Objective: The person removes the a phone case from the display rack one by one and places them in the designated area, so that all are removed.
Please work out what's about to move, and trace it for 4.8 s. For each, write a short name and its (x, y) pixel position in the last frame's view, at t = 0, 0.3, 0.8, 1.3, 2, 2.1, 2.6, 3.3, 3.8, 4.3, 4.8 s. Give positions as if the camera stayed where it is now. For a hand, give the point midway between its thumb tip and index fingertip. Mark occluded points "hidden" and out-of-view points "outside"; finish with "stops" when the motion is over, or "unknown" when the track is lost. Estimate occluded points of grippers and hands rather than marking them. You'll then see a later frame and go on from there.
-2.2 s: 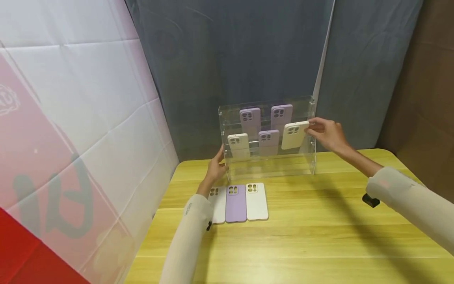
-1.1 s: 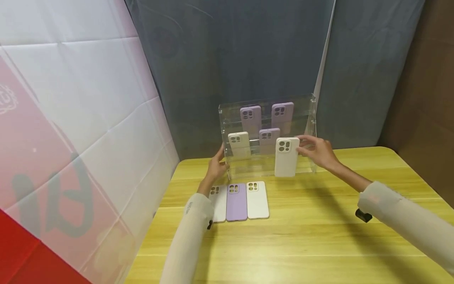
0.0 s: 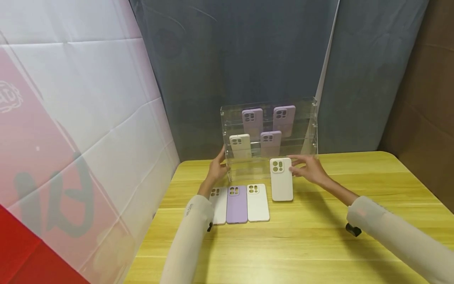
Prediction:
white phone case: (282, 179) (281, 184) (279, 190) (279, 196) (279, 200) stops
right hand: (279, 162) (277, 166) (276, 172) (275, 179) (274, 185) (274, 185) (274, 185) (276, 184) (277, 172) (279, 156) (277, 145)

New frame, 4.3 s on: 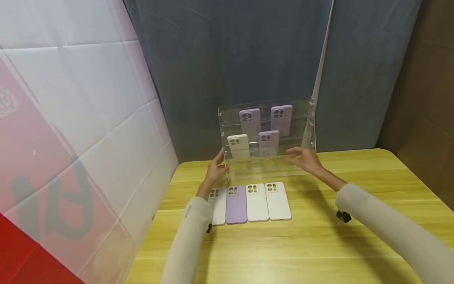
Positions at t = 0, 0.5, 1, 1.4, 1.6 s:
right hand: (277, 156) (275, 145) (269, 140) (266, 137) (267, 136)

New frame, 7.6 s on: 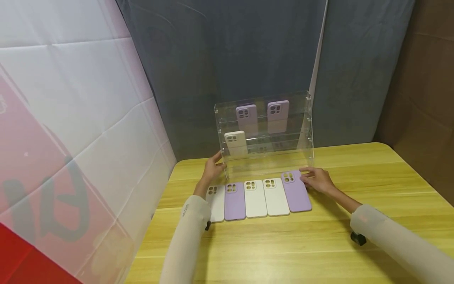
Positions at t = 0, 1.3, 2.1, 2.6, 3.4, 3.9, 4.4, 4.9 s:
right hand: (290, 174) (290, 178) (290, 176) (281, 166) (261, 152) (248, 140) (238, 139) (233, 139)

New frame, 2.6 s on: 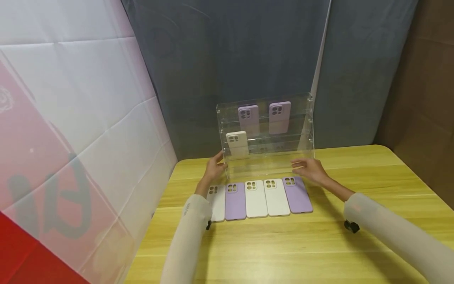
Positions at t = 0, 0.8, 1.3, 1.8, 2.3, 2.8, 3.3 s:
right hand: (282, 166) (262, 152) (250, 141) (240, 139) (235, 139) (236, 136) (240, 132)

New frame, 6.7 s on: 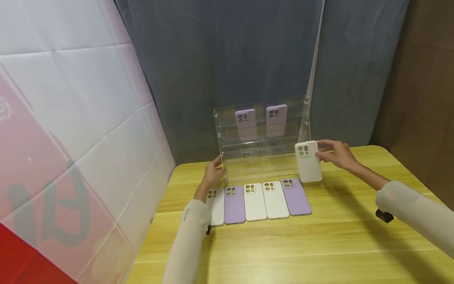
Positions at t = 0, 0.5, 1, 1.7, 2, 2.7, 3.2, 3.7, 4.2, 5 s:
white phone case: (309, 162) (313, 174) (315, 182) (316, 189) (317, 192) stops
right hand: (306, 148) (310, 160) (310, 166) (308, 175) (308, 177) (310, 179) (308, 175) (301, 160) (294, 147) (283, 127)

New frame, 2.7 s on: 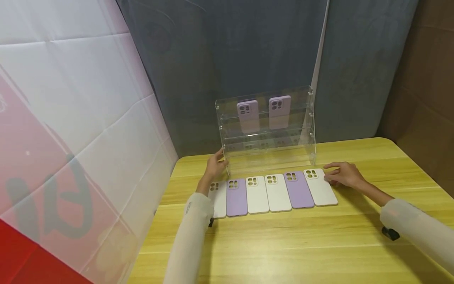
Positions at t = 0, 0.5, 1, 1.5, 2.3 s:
right hand: (313, 173) (311, 168) (304, 153) (297, 140) (286, 120)

